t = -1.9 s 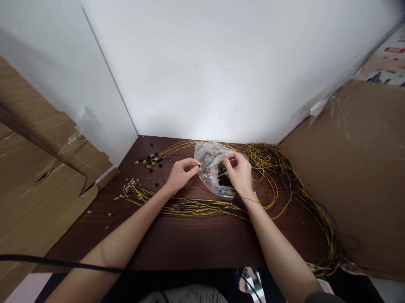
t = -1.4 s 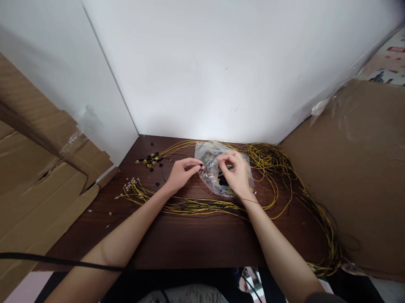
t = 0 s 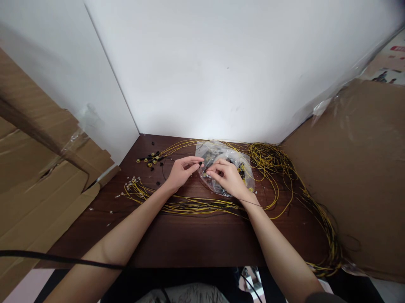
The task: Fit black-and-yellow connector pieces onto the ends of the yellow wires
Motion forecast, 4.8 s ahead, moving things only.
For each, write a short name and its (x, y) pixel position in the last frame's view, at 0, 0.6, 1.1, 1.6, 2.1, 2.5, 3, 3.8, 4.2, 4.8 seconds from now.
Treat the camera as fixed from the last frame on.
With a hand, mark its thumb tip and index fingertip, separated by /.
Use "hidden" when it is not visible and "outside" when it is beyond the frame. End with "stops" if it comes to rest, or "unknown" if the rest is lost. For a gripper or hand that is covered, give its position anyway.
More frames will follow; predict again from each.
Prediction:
thin black wire: (199, 164) (199, 164) (199, 164) (198, 163) (199, 164) (202, 165) (201, 165) (205, 168) stops
small black connector piece: (200, 163) (200, 163) (201, 164) (199, 163) (200, 164) (202, 163) (194, 155) (204, 166) (203, 168) hidden
left hand: (201, 165)/(204, 161) (201, 166)/(204, 161) (201, 165)/(203, 161) (201, 164)/(202, 160) (201, 165)/(202, 161) (203, 165)/(204, 160) (196, 159)/(197, 152) (203, 170)/(208, 164) (206, 172)/(210, 169) (206, 172)/(207, 174)

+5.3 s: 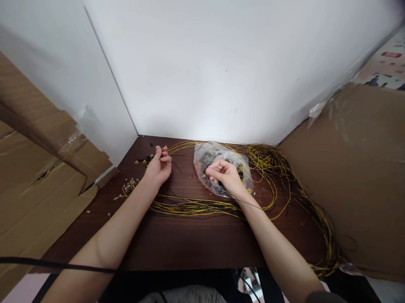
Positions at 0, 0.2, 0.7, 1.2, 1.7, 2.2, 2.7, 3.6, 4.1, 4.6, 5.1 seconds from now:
thin black wire: (205, 172) (205, 172) (204, 170) (204, 170) (199, 164) (197, 163) (184, 161) (194, 156) (193, 163) stops
left hand: (160, 146)/(164, 148) (168, 146)/(173, 149) (202, 171)/(207, 176) (204, 171)/(206, 173) (197, 161)/(197, 164) (195, 161)/(196, 163) (177, 148)/(177, 152) (189, 156)/(190, 157) (193, 159)/(193, 160) (190, 162)/(190, 154) (191, 164)/(195, 164)
right hand: (207, 171)/(210, 171) (206, 172)/(210, 172) (205, 174)/(207, 171) (204, 176)/(206, 174) (209, 173)/(201, 170) (206, 180)/(200, 168) (268, 155)/(261, 164) (201, 161)/(199, 172) (190, 169)/(189, 177) (196, 165)/(196, 175) (197, 164)/(192, 166)

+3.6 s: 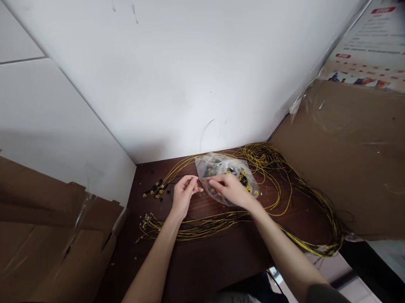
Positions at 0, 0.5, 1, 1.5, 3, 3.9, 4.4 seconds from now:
thin black wire: (202, 178) (202, 184) (203, 183) (204, 182) (206, 181) (214, 188) (222, 196)
left hand: (198, 179)/(198, 179) (202, 181)/(202, 180) (200, 184)/(197, 175) (201, 186)/(204, 184) (205, 183)/(203, 179) (219, 194)/(216, 183) (224, 198)/(224, 198)
right hand: (211, 182)/(211, 192) (202, 190)/(203, 198) (206, 185)/(208, 193) (208, 185)/(203, 187) (210, 180)/(208, 189) (228, 172)/(223, 183) (236, 169)/(230, 185)

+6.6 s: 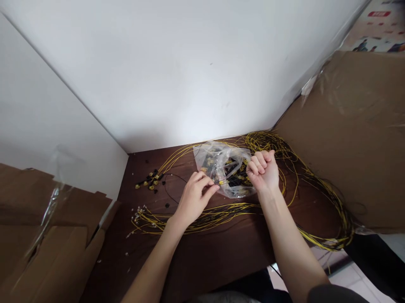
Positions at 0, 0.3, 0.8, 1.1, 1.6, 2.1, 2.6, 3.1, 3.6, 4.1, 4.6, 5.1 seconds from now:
thin black wire: (220, 183) (213, 179) (205, 178) (209, 175) (207, 174) (206, 175) (201, 173) (204, 172) (205, 174) (207, 173) (204, 170) (202, 171)
small yellow connector piece: (221, 183) (213, 180) hidden hidden hidden hidden hidden hidden hidden hidden hidden hidden
left hand: (218, 185)/(215, 191) (209, 177)/(207, 186) (206, 173)/(204, 183) (214, 181)/(212, 176) (214, 180)/(215, 175) (211, 178)/(212, 181) (199, 172)/(202, 173) (200, 172)/(201, 175) (201, 174)/(201, 179) (205, 176)/(207, 173) (199, 176)/(204, 173) (199, 176)/(204, 173)
right hand: (274, 146)/(270, 162) (235, 154)/(224, 167) (205, 186)/(210, 191) (209, 177)/(208, 184) (207, 185)/(201, 168) (206, 183)/(204, 163) (205, 177)/(199, 171) (209, 173)/(205, 172) (212, 180)/(207, 179) (244, 153)/(241, 154) (278, 135)/(277, 134) (259, 143)/(264, 126)

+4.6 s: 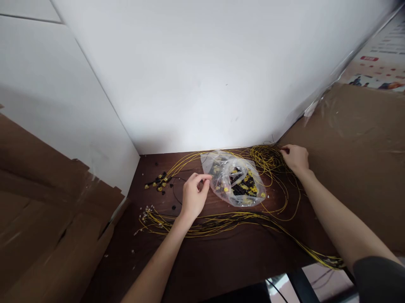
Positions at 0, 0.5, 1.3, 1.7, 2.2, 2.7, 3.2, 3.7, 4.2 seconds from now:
thin black wire: (211, 176) (211, 177) (210, 176) (198, 175) (176, 197) stops
bunch of yellow wires with fitted connectors: (184, 158) (184, 158) (184, 158) (184, 158) (189, 157) (187, 160) (181, 169) (181, 168) (180, 164)
left hand: (208, 181)/(213, 179) (208, 181)/(213, 178) (207, 180)/(212, 178) (197, 177)/(201, 173) (186, 171)/(184, 174) (179, 169)/(177, 168) (177, 168)/(177, 170) (178, 171)/(176, 173) (180, 166)/(180, 171)
right hand: (282, 150)/(281, 149) (264, 156)/(270, 140) unknown

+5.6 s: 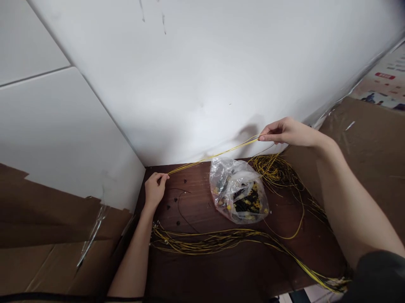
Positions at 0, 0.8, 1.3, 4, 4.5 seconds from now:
thin black wire: (178, 208) (178, 208) (178, 208) (178, 208) (195, 196)
bunch of yellow wires with fitted connectors: (196, 163) (197, 155) (195, 165) (189, 174) (189, 174)
left hand: (166, 175)/(169, 179) (161, 174)/(165, 177) (161, 173)/(163, 176) (179, 184)/(181, 184) (191, 195)/(192, 197)
right hand: (260, 140)/(261, 143) (301, 114)/(296, 118) (299, 161)/(294, 152) unknown

